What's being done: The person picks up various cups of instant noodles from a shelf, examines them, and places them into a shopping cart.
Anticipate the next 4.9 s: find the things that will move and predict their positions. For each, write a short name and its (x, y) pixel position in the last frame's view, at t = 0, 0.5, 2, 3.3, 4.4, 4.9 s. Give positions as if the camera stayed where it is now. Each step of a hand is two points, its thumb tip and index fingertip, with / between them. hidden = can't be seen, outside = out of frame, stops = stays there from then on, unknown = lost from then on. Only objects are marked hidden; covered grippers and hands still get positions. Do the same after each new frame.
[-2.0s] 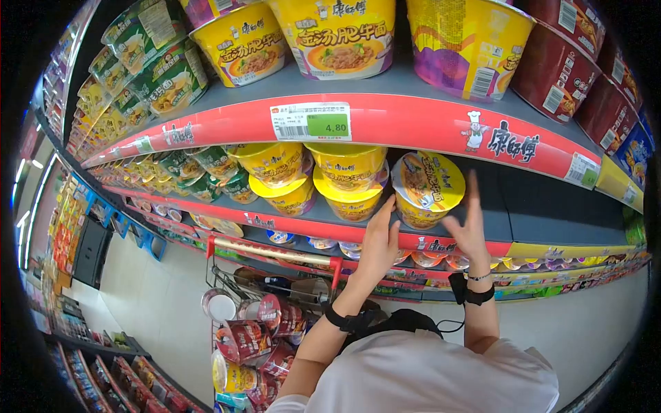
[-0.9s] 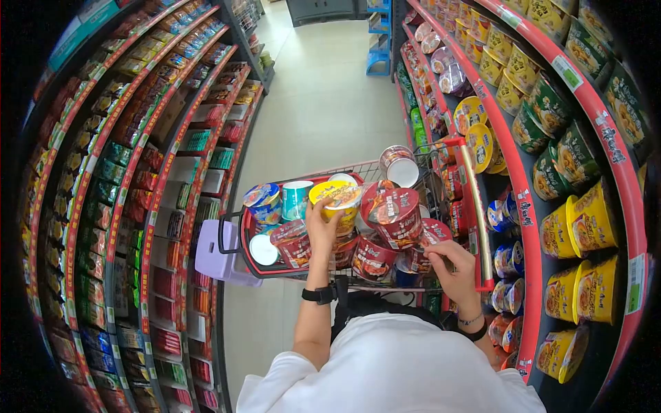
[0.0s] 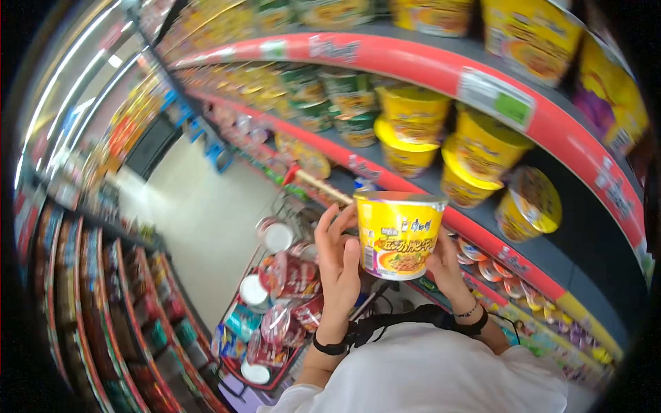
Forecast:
yellow instant noodle cup: (399, 235) (554, 230) (545, 200) (548, 188) stops
dark red instant noodle cup: (295, 277) (295, 277) (295, 277) (295, 277) (291, 276) (322, 271)
left hand: (355, 237)/(337, 207) (516, 258)/(520, 208) (514, 241)/(523, 207) (496, 255)/(501, 236) (292, 288)/(277, 284) (288, 274)/(291, 264)
right hand: (427, 257)/(424, 217) (524, 272)/(554, 244) (541, 217)/(555, 198) (560, 248)/(573, 234) (348, 285)/(341, 275) (345, 259)/(342, 240)

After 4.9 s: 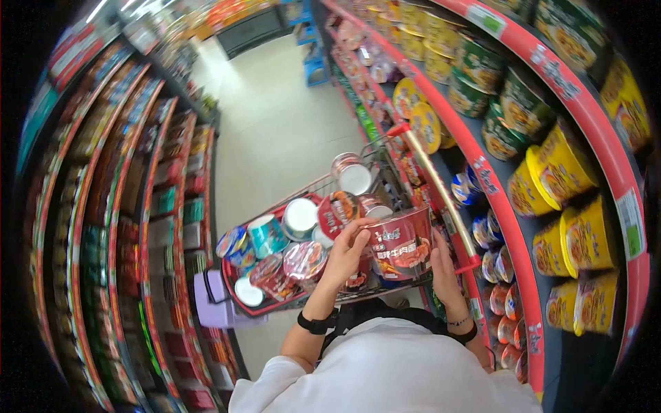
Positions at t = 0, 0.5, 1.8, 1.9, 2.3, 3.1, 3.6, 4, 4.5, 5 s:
dark red instant noodle cup: (400, 246) (444, 259) (575, 353) (576, 353) (566, 358) stops
dark red instant noodle cup: (398, 242) (398, 242) (398, 242) (398, 242) (398, 242) (399, 252) (479, 346) (548, 387) (593, 358) (593, 361)
left hand: (369, 230)/(376, 220) (422, 235)/(428, 225) (554, 352)/(572, 339) (554, 352)/(569, 341) (505, 342)/(517, 334) (390, 250)/(392, 241) (473, 342)/(488, 333) (509, 402)/(543, 362) (579, 366)/(600, 336) (570, 375)/(594, 347)
right hand: (432, 249)/(434, 227) (445, 285)/(473, 259) (552, 371)/(578, 359) (551, 372)/(579, 361) (569, 389)/(580, 390) (432, 356)/(447, 341) (466, 372)/(503, 340) outside/(552, 403) (579, 374)/(597, 368) (577, 377)/(590, 374)

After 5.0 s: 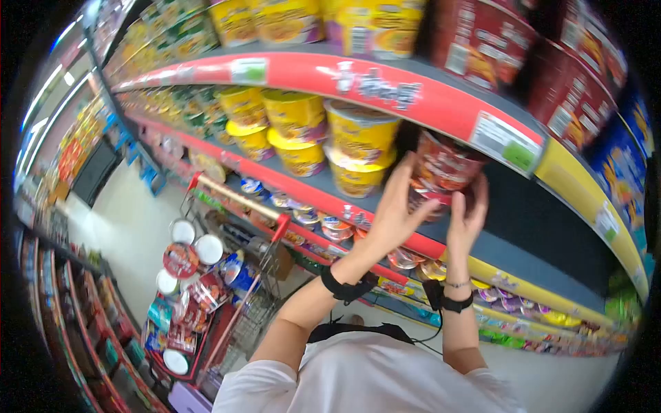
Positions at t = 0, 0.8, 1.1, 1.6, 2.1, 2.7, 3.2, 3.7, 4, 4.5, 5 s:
dark red instant noodle cup: (209, 292) (209, 292) (208, 285) (204, 287) (205, 290) (237, 262) (301, 251) (465, 261) (509, 227) (494, 217) (485, 222)
left hand: (432, 202)/(411, 156) (212, 285)/(184, 278) (215, 285)/(195, 282) (203, 286)/(190, 278) (196, 283)/(193, 281) (212, 264)/(208, 245) (290, 285)/(285, 238) (438, 297)/(446, 224) (485, 258)/(476, 205) (474, 241)/(466, 207) (460, 262)/(466, 227)
right hand: (457, 194)/(481, 177) (242, 296)/(234, 279) (230, 296)/(224, 282) (224, 297)/(220, 286) (224, 294)/(224, 275) (255, 268)/(257, 255) (302, 284)/(334, 240) (441, 300)/(488, 264) (494, 258)/(529, 230) (488, 241)/(512, 216) (487, 243)/(507, 225)

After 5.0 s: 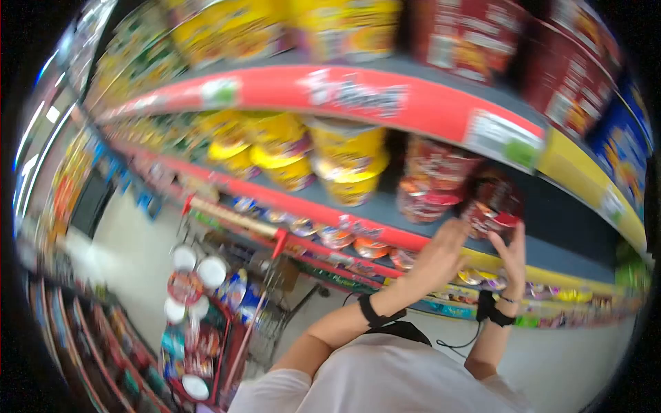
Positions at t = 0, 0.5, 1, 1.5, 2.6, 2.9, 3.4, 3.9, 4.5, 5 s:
dark red instant noodle cup: (185, 287) (185, 287) (185, 285) (200, 284) (511, 255) (534, 215) (513, 194) stops
left hand: (464, 258)/(467, 223) (286, 273)/(275, 260) (203, 299)/(176, 283) (182, 284)/(182, 284) (466, 289)/(470, 231) (508, 238)/(504, 185) (491, 224)/(488, 178) (436, 247)/(438, 218) (234, 277)/(210, 274) (214, 271)/(197, 266)
right hand: (491, 235)/(508, 213) (418, 262)/(440, 245) (244, 332)/(234, 304) (242, 314)/(238, 287) (468, 291)/(508, 273) (521, 239)/(551, 219) (516, 207)/(535, 189) (449, 253)/(476, 231) (251, 314)/(242, 290) (236, 306)/(232, 284)

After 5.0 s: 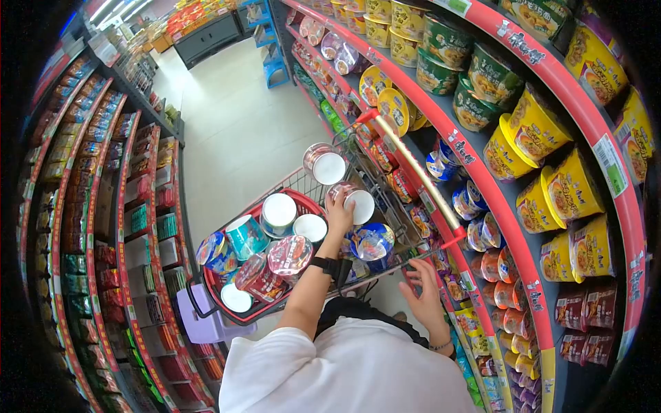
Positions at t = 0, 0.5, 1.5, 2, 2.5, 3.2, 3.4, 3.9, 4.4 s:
dark red instant noodle cup: (571, 310) (571, 310) (571, 310) (571, 310) (571, 310) (587, 290) (588, 292) hidden hidden
dark red instant noodle cup: (600, 308) (600, 308) (600, 308) (600, 308) (600, 308) (596, 291) (600, 285) stops
dark red instant noodle cup: (325, 164) (326, 165) (486, 255) (534, 300) (541, 304) (544, 310) (557, 310) (577, 308) (578, 304)
left hand: (356, 205)/(338, 186) (323, 154)/(309, 154) (470, 297)/(473, 220) (512, 332)/(528, 273) (524, 346)/(535, 296) (530, 349)/(538, 297) (548, 347)/(561, 292) (564, 335)/(582, 285) (566, 328)/(580, 285)
right hand: (400, 285)/(411, 261) (388, 278)/(398, 255) (481, 287)/(503, 257) (514, 336)/(546, 311) (561, 336)/(572, 326) (578, 300)/(588, 288) (581, 309)/(582, 296) (573, 334)/(580, 325) (570, 329)/(582, 323)

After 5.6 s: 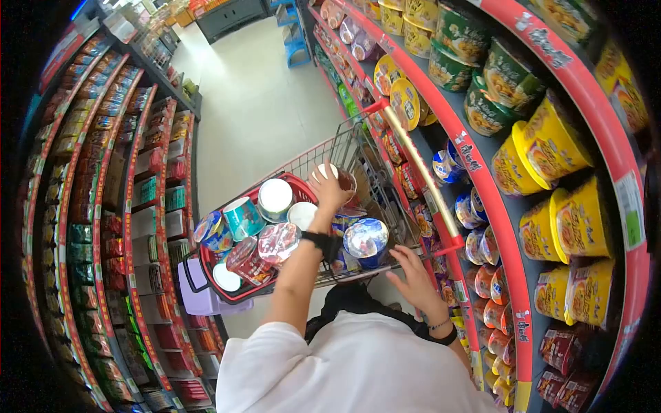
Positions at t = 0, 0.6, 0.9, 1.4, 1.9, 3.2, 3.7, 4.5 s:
dark red instant noodle cup: (335, 183) (334, 154) (386, 187) (493, 320) (522, 378) (583, 360) stops
left hand: (353, 194)/(324, 158) (342, 170)/(312, 141) (364, 191)/(355, 176) (461, 357)/(463, 321) outside/(532, 348) (571, 365)/(599, 327) (551, 364)/(576, 334) (343, 269)/(320, 251)
right hand: (389, 275)/(394, 252) (388, 256)/(394, 237) (406, 257)/(420, 230) (479, 344)/(493, 299) (527, 383)/(532, 355) (569, 369)/(583, 373) (552, 369)/(569, 371) (422, 318)/(423, 307)

